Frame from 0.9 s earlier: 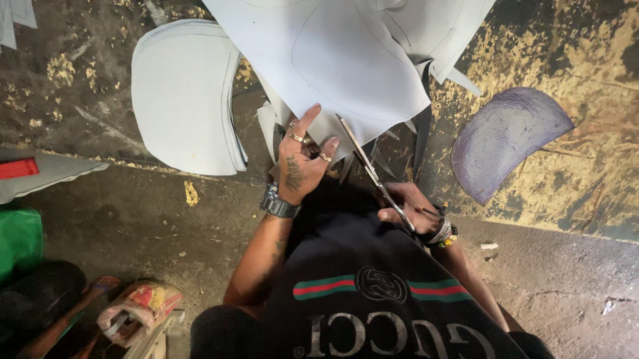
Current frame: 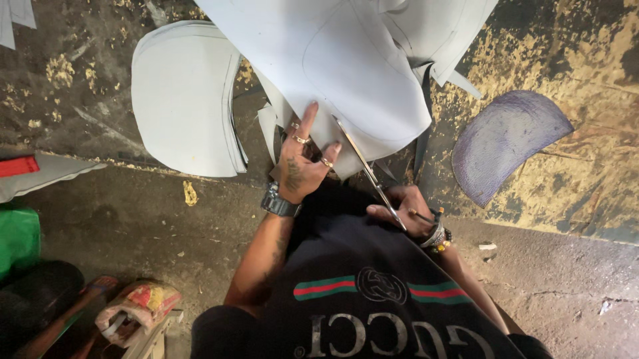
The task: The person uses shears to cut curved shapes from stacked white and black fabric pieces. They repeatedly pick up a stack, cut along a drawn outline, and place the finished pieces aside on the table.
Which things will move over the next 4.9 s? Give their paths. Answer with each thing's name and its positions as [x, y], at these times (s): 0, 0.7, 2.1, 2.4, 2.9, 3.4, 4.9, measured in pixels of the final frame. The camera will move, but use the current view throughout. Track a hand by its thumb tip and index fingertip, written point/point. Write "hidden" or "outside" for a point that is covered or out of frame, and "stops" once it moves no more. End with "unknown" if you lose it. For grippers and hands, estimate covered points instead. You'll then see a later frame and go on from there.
large metal shears: [369, 174] [369, 173] [355, 159] [356, 162] [350, 155] [344, 154] [341, 153]
white fabric sheet with drawn curved outline: [334, 68] [332, 68] [322, 70] [321, 72] [315, 74] [320, 94] [318, 99]
left hand: [338, 146]/[311, 105] [321, 132]/[305, 94] [324, 142]/[296, 95] [310, 122]/[286, 85] [318, 139]/[289, 90] [312, 137]/[275, 87] [314, 142]/[284, 91]
right hand: [371, 212]/[385, 211] [371, 210]/[388, 212] [354, 196]/[363, 191] [357, 199]/[366, 194] [350, 194]/[355, 185] [349, 197]/[356, 186] [342, 201]/[353, 190]

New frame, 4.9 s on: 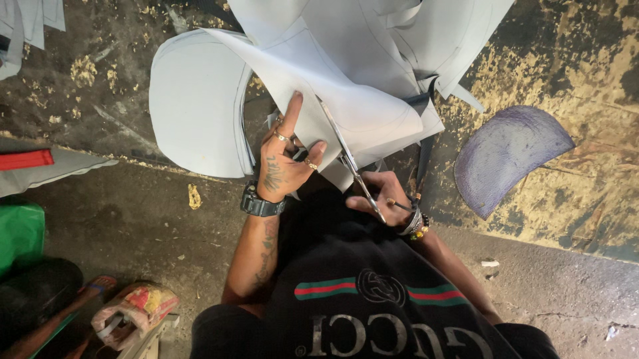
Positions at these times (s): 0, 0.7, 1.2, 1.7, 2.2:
large metal shears: [348, 158] [347, 158] [342, 155] [339, 149] [337, 144]
white fabric sheet with drawn curved outline: [329, 103] [326, 96] [332, 95] [336, 95] [341, 93]
left hand: [323, 144]/[298, 93] [313, 141]/[292, 82] [308, 129]/[296, 87] [309, 132]/[284, 71] [312, 135]/[289, 74]
right hand: [348, 204]/[358, 194] [348, 202]/[360, 197] [343, 196]/[356, 195] [339, 197]/[356, 194] [333, 188]/[354, 191]

